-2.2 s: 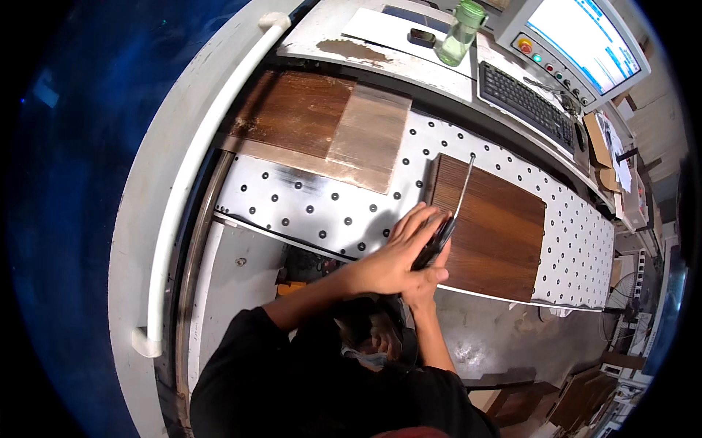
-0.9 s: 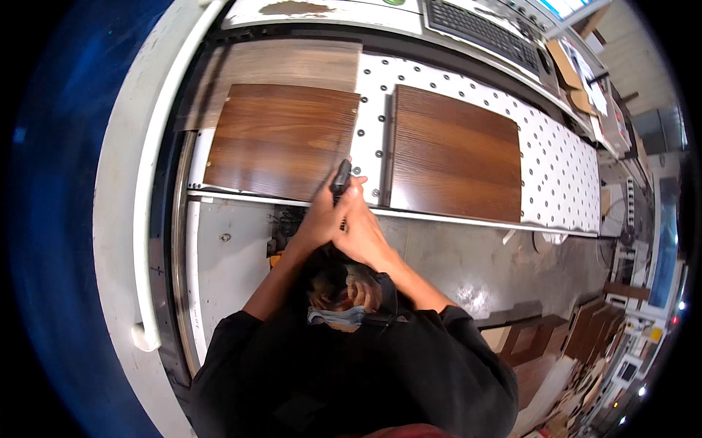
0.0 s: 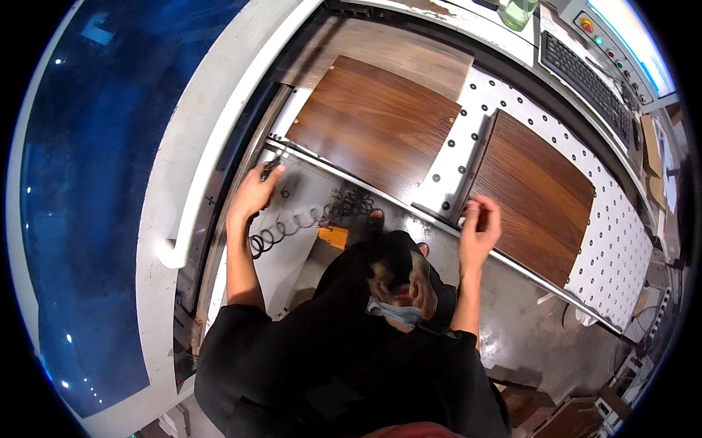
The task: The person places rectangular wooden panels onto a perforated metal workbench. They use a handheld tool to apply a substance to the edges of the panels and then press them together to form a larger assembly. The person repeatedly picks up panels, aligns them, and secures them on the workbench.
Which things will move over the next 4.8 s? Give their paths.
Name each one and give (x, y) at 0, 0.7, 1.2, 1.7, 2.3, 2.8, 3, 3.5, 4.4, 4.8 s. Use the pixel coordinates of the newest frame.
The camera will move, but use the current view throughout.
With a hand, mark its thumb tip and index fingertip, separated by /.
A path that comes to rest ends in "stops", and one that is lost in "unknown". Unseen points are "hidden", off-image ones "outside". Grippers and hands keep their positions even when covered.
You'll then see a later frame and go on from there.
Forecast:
black air blow gun: (269, 171) (246, 127) (190, 209) (194, 216) stops
dark brown wooden panel: (373, 123) (373, 123) (373, 123) (375, 121) (447, 165) (551, 262) (564, 261) (584, 268) (599, 265) (599, 265)
dark brown wooden panel: (531, 195) (531, 195) (531, 195) (531, 195) (531, 195) (531, 195) (531, 195) (531, 195) (528, 193) (511, 176)
light grey-brown wooden board: (395, 53) (395, 53) (395, 53) (395, 53) (395, 53) (395, 53) (395, 53) (395, 53) (373, 65) (351, 57)
left hand: (289, 165)/(280, 180) (260, 129)/(255, 119) (184, 203)/(150, 214) (320, 117)/(303, 101) (362, 125)/(361, 123) (496, 271)/(516, 242) (492, 252)/(508, 227) (419, 189)/(422, 171) (376, 109)/(345, 84) (342, 98)/(316, 76)
right hand: (474, 204)/(476, 198) (406, 221)/(408, 189) (401, 219)/(425, 189) (390, 206)/(422, 186) (464, 263)/(480, 250) (535, 298)/(537, 298) (555, 309)/(556, 307) (571, 295)/(572, 308) (565, 248)/(578, 245) (548, 227)/(563, 224)

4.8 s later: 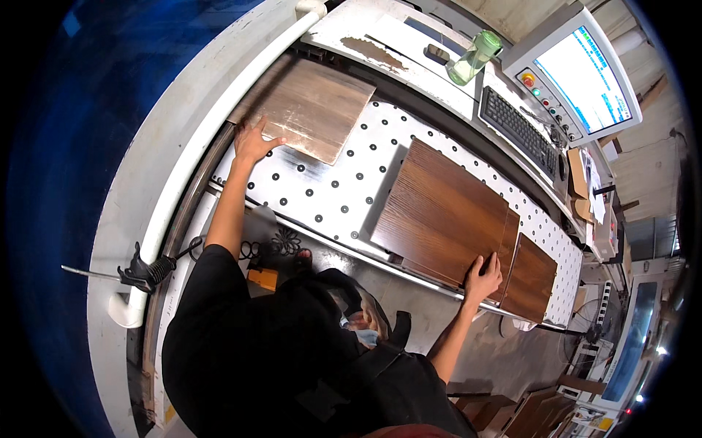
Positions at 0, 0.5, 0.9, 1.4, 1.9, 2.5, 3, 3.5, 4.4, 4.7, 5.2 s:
dark brown wooden panel: (444, 217) (383, 163) (316, 114) (295, 95) (276, 87) (277, 87) (270, 81) (270, 82) (283, 86) (281, 90) (283, 110)
light grey-brown wooden board: (310, 107) (292, 95) (360, 112) (360, 112) (360, 112) (346, 106) (356, 108) (337, 111) (327, 108) (322, 132) (322, 132)
left hand: (286, 143)/(262, 117) (278, 124)/(264, 118) (258, 120)/(233, 113) (302, 132)/(260, 122) (264, 119)/(231, 110) (260, 116)/(230, 109) (253, 119)/(226, 112) (254, 120)/(227, 115) (267, 115)/(237, 108) (265, 115)/(236, 107) (270, 209)/(259, 185)
right hand: (481, 258)/(495, 253) (433, 195)/(447, 189) (358, 162)/(369, 150) (338, 198)/(348, 181) (336, 199)/(347, 182) (327, 169)/(340, 145) (321, 166)/(329, 145) (270, 150)/(285, 124) (285, 153)/(294, 129) (309, 209)/(322, 185) (319, 249)/(319, 226)

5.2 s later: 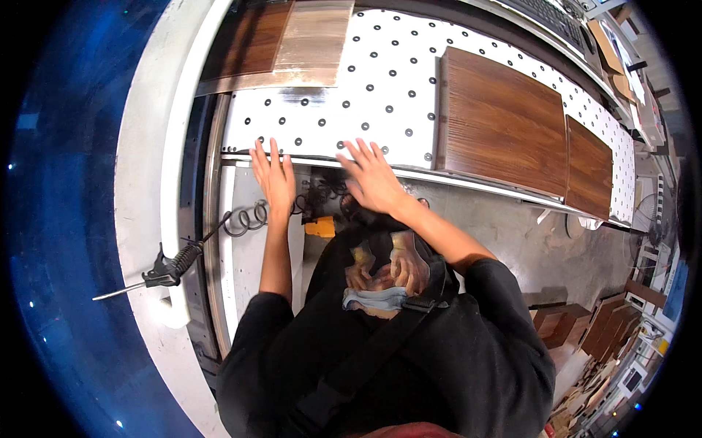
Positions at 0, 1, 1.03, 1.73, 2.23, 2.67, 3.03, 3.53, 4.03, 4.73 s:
left hand: (291, 158)/(271, 139) (349, 307)/(349, 300) (348, 307)/(348, 300) (338, 307)/(340, 299) (344, 291)/(341, 288) (336, 305)/(340, 299) (325, 314)/(329, 312) (330, 275)/(331, 280) (381, 227)/(381, 225) outside/(439, 420)
right hand: (353, 180)/(345, 156) (463, 304)/(463, 299) (462, 305)/(462, 300) (456, 312)/(453, 308) (457, 303)/(456, 295) (453, 302)/(453, 297) (475, 317)/(472, 310) (477, 301)/(478, 301) (455, 233)/(455, 235) (454, 207)/(457, 205)

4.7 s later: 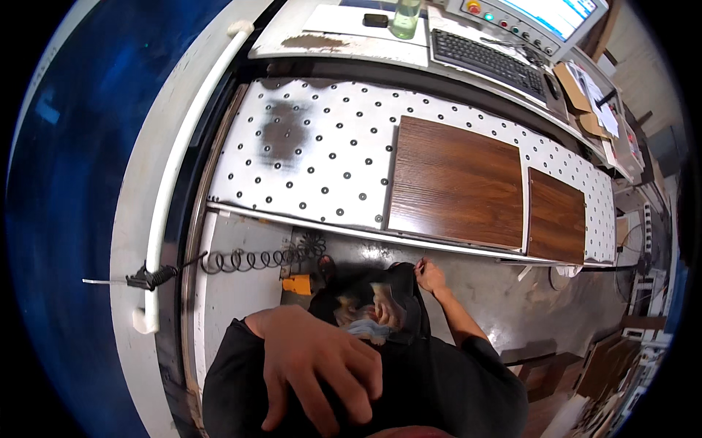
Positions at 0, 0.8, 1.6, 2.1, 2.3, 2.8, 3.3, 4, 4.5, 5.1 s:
black air blow gun: (150, 277) (150, 277) (355, 243) (402, 206) (409, 199) (365, 237) (381, 214) (349, 209) (226, 224) (272, 181)
dark brown wooden panel: (217, 117) (217, 117) (217, 117) (217, 117) (217, 117) (264, 105) (270, 122) (294, 160) stops
left hand: (259, 432)/(330, 431) (294, 338)/(309, 306) (375, 252)/(373, 233) (421, 215)/(419, 189) (427, 218)/(411, 174) (290, 129)/(279, 115) (312, 164)/(298, 145) (353, 225)/(353, 202) (222, 217)/(234, 220) (276, 176)/(282, 188)
right hand: (417, 266)/(420, 265) (402, 251)/(399, 243) (480, 207)/(481, 199) (432, 230)/(444, 206) (378, 228)/(402, 191) (372, 244)/(377, 267) (387, 222)/(378, 235) (348, 230)/(356, 196) (330, 215)/(334, 191) (328, 215)/(353, 183)

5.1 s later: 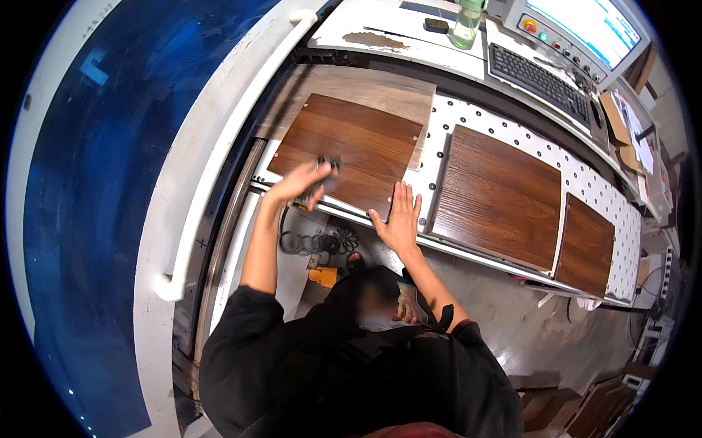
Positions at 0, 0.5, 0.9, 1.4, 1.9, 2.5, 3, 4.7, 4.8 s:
black air blow gun: (322, 170) (157, 230) (180, 253) stops
dark brown wooden panel: (349, 151) (349, 151) (349, 151) (346, 151) (409, 180) (539, 252) (569, 254) (587, 244) (587, 244)
dark brown wooden panel: (500, 197) (500, 197) (500, 197) (500, 197) (500, 197) (500, 197) (500, 197) (491, 187) (488, 187)
light grey-brown wooden board: (367, 88) (367, 88) (367, 88) (367, 88) (367, 88) (367, 88) (367, 88) (324, 104) (323, 105)
left hand: (330, 165)/(332, 178) (172, 215)/(156, 205) (185, 248)/(146, 260) (296, 157)/(280, 141) (325, 165)/(320, 167) (506, 267)/(507, 229) (506, 273)/(514, 247) (318, 139)/(292, 126) (316, 139)/(292, 125)
right hand: (372, 211)/(401, 184) (372, 212)/(393, 185) (372, 213)/(393, 187) (369, 225)/(398, 201) (443, 256)/(458, 242) (546, 290)/(550, 297) (574, 290)/(580, 299) (528, 230)/(539, 225) (524, 227)/(536, 220)

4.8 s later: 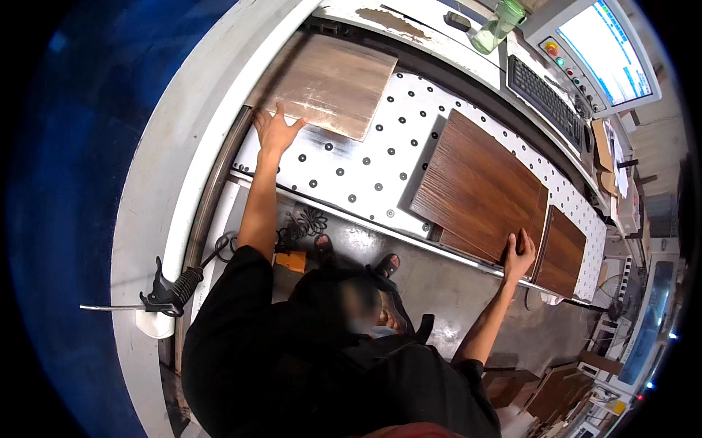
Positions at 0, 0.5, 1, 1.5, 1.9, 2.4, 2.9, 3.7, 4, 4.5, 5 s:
dark brown wooden panel: (480, 191) (399, 118) (311, 74) (287, 72) (282, 72) (282, 70) (275, 74) (248, 67) (253, 69) (266, 74) (289, 72)
light grey-brown wooden board: (326, 85) (306, 81) (363, 88) (363, 88) (363, 88) (354, 86) (357, 82) (350, 91) (353, 89) (355, 86) (357, 81)
left hand: (307, 120)/(279, 101) (292, 107)/(278, 101) (335, 117)/(296, 111) (301, 102)/(260, 96) (280, 96)/(244, 92) (280, 95)/(246, 91) (276, 99)/(243, 94) (269, 99)/(238, 97) (273, 98)/(240, 96) (275, 100)/(243, 97) (284, 96)/(250, 91)
right hand: (512, 234)/(523, 229) (442, 158)/(454, 150) (367, 182)/(372, 167) (363, 184)/(368, 168) (364, 183)/(368, 167) (355, 141)/(369, 116) (333, 137)/(345, 112) (293, 124)/(304, 99) (293, 126)/(305, 100) (293, 128)/(306, 101) (305, 141)/(312, 115)

